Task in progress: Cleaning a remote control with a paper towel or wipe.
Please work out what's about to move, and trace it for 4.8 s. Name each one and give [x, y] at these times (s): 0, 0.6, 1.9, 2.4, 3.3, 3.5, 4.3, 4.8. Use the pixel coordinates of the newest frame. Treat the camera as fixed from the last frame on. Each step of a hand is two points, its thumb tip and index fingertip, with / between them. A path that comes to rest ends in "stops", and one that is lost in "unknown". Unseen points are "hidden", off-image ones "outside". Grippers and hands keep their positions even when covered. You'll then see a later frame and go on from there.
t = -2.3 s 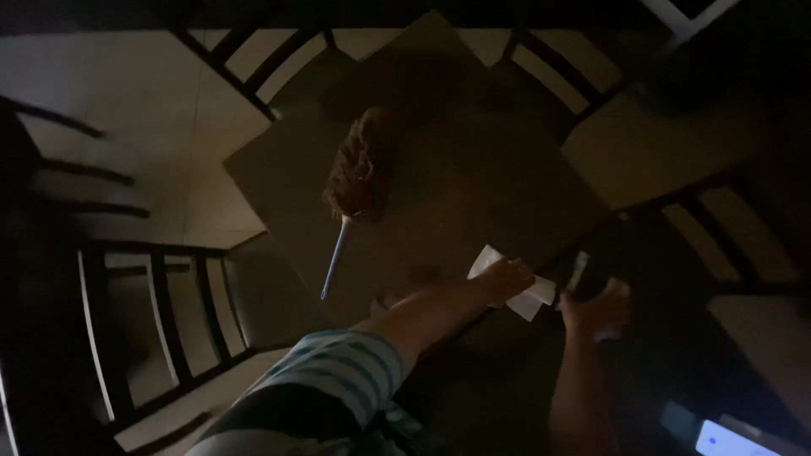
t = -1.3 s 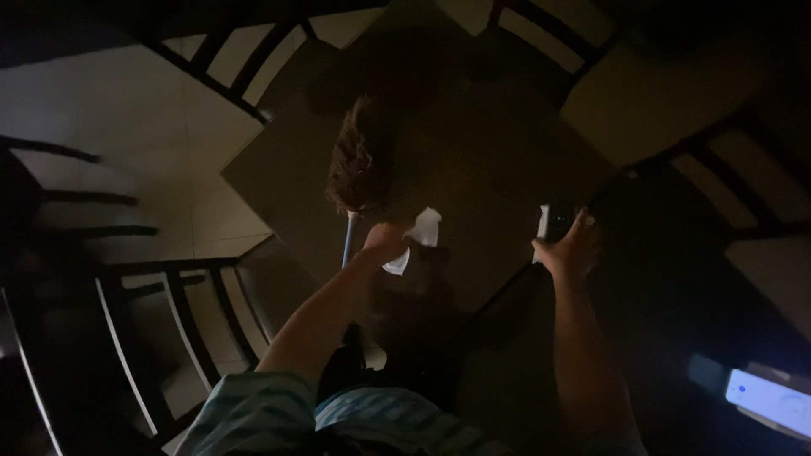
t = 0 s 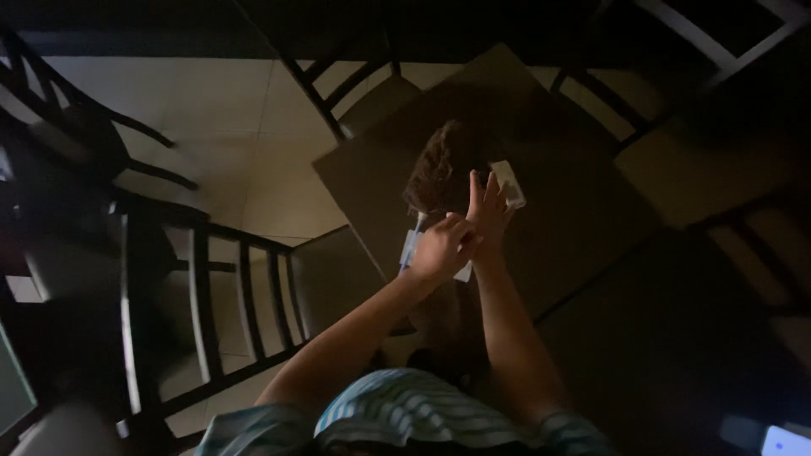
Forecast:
black remote control: hidden [475, 171] [487, 190] [494, 196] [337, 245] [319, 249] [321, 256] [329, 260]
white paper towel: [437, 258] [437, 258] [437, 258] [437, 258] [390, 256] [382, 256] [386, 251] [384, 247]
feather duster with blue handle: [437, 180] [437, 180] [432, 179] [424, 176] [344, 187] stops
left hand: [479, 239]/[474, 226] [447, 249]/[441, 233] [408, 256]/[398, 249] [386, 240]/[377, 235] [320, 237]/[355, 241] [295, 242]/[339, 254] [301, 248]/[341, 251] [310, 250]/[347, 254]
right hand: [452, 201]/[477, 169] [429, 214]/[451, 179] [489, 216]/[503, 198] [488, 218]/[511, 197] [412, 251]/[421, 239] [398, 253]/[406, 234] [414, 235]/[414, 229] [412, 239]/[418, 227]

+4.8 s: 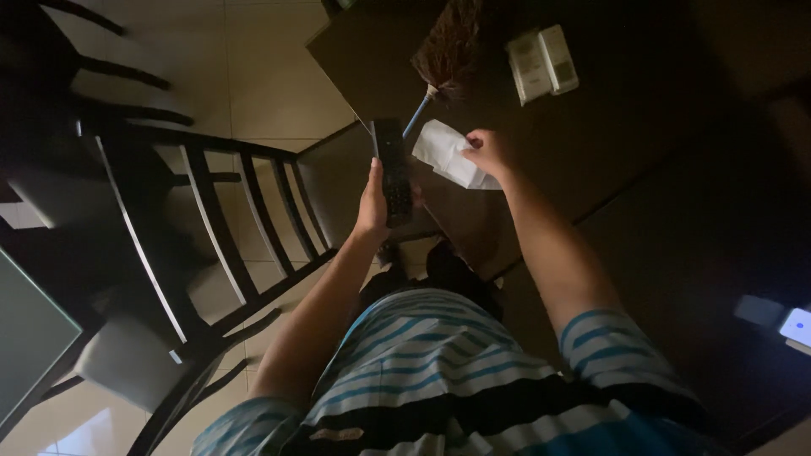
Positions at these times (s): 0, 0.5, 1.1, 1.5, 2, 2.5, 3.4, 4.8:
black remote control: [393, 172] [384, 174] [393, 165] [395, 163] [391, 166] [392, 167] [410, 150] [363, 154]
white paper towel: [451, 156] [449, 152] [454, 156] [466, 160] [452, 158] [464, 161] [490, 126] [420, 166]
left hand: [373, 160]/[412, 165] [365, 164]/[401, 169] [372, 154]/[412, 153] [374, 154]/[414, 153] [370, 154]/[411, 160] [370, 155]/[411, 154] [383, 135]/[440, 143] [322, 141]/[396, 135]
right hand: [463, 152]/[467, 138] [447, 135]/[449, 130] [457, 142]/[456, 135] [485, 147]/[484, 144] [455, 139]/[454, 135] [476, 146]/[482, 140] [495, 132]/[525, 94] [420, 170]/[416, 127]

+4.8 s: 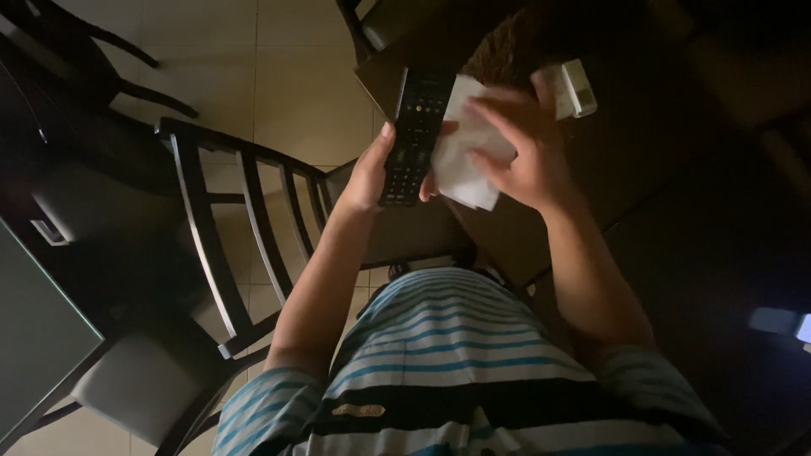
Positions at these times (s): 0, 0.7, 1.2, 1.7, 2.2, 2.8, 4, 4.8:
black remote control: [416, 137] [410, 128] [435, 145] [456, 144] [449, 178] [437, 137] [444, 116] [396, 91]
white paper towel: [469, 146] [528, 121] [461, 108] [484, 129] [463, 135] [469, 129] [459, 147] [446, 169]
left hand: [383, 121]/[443, 123] [378, 107]/[449, 104] [407, 113]/[464, 145] [430, 121]/[474, 162] [441, 129]/[476, 163] [407, 116]/[461, 144] [410, 105]/[446, 91] [359, 83]/[407, 70]
right hand: [467, 151]/[469, 108] [548, 119]/[543, 118] [461, 112]/[457, 105] [473, 132]/[475, 121] [459, 139]/[456, 121] [465, 127]/[465, 115] [455, 160]/[458, 139] [444, 170]/[440, 156]

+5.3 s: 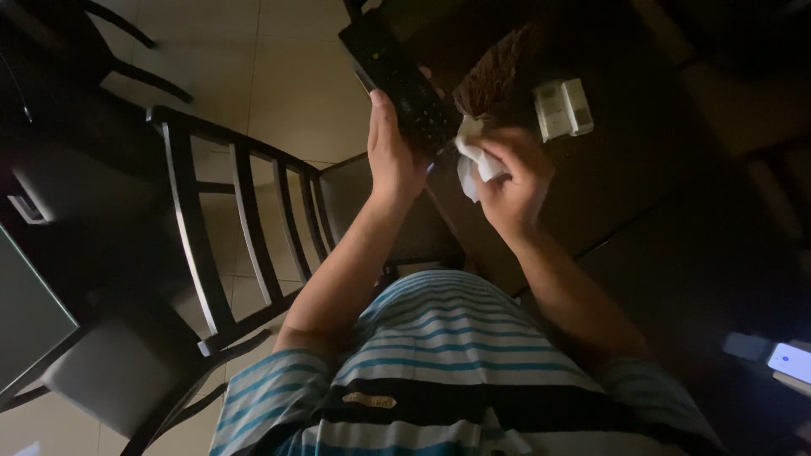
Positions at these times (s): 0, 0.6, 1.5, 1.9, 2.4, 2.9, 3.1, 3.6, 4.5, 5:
black remote control: [399, 86] [397, 92] [394, 95] [408, 106] [427, 118] [459, 125] [451, 108] [443, 108] [460, 86] [463, 91]
white paper towel: [476, 160] [472, 164] [463, 170] [499, 144] [504, 119] [525, 73] [512, 69] [478, 68] [440, 125] [428, 159]
left hand: [373, 95]/[414, 72] [375, 105]/[388, 72] [375, 110]/[383, 75] [410, 131]/[353, 75] [379, 110]/[397, 78] [436, 145]/[440, 118] [438, 146]/[429, 102] [438, 138]/[429, 98] [433, 146]/[431, 103] [441, 150]/[438, 103]
right hand: [472, 152]/[475, 137] [465, 159]/[467, 144] [460, 172]/[458, 163] [498, 142]/[507, 120] [505, 108]/[506, 92] [525, 58]/[525, 44] [522, 74]/[518, 47] [489, 66]/[482, 40] [455, 137]/[439, 119] [448, 166]/[430, 149]

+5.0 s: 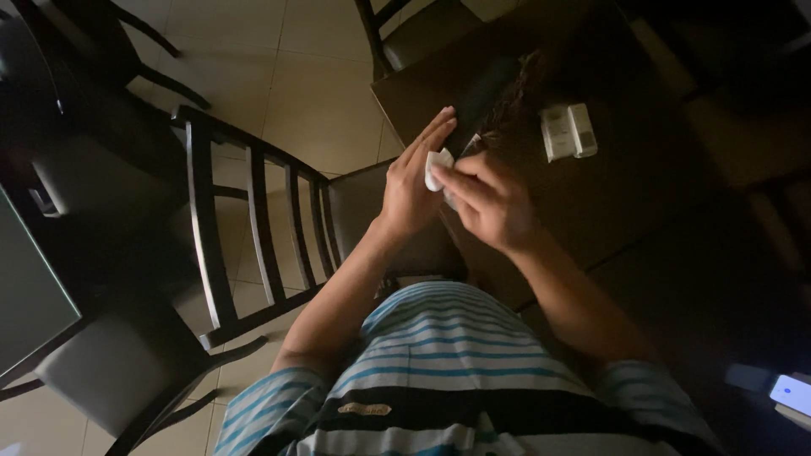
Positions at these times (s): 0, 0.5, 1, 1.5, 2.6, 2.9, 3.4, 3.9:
black remote control: [476, 108] [481, 108] [483, 104] [483, 107] [485, 124] [483, 136] [485, 134] [494, 134]
white paper towel: [438, 171] [458, 146] [466, 139] [465, 146] [445, 168] [516, 116] [517, 116] [530, 110]
left hand: [451, 163]/[452, 118] [442, 168]/[455, 122] [446, 166]/[454, 124] [446, 168]/[460, 124] [453, 168]/[463, 130] [459, 173]/[468, 133] [460, 167]/[475, 128] [476, 171]/[484, 131]
right hand: [457, 179]/[441, 161] [469, 164]/[463, 137] [478, 159]/[465, 128] [478, 172]/[466, 134] [466, 180]/[449, 160] [517, 123]/[520, 96] [525, 120]/[522, 94] [536, 113]/[531, 90]

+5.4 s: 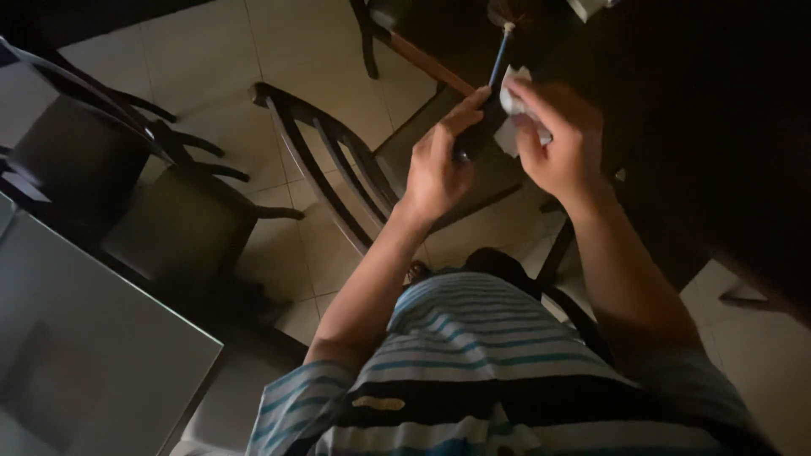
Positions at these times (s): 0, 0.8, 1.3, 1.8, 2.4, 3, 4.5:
black remote control: [484, 117] [500, 148] [524, 160] [543, 150] [538, 151] [568, 150] [534, 114]
white paper towel: [517, 108] [531, 138] [555, 159] [525, 169] [578, 139] [643, 119] [555, 140]
left hand: [460, 147]/[472, 114] [494, 165]/[501, 130] [501, 178]/[520, 142] [503, 181]/[513, 147] [521, 172]/[518, 144] [535, 179]/[526, 151] [498, 168]/[508, 121]
right hand: [527, 114]/[510, 78] [531, 151]/[531, 119] [559, 162]/[564, 133] [526, 182]/[528, 152] [580, 152]/[583, 123] [649, 130]/[659, 96] [557, 139]/[566, 127]

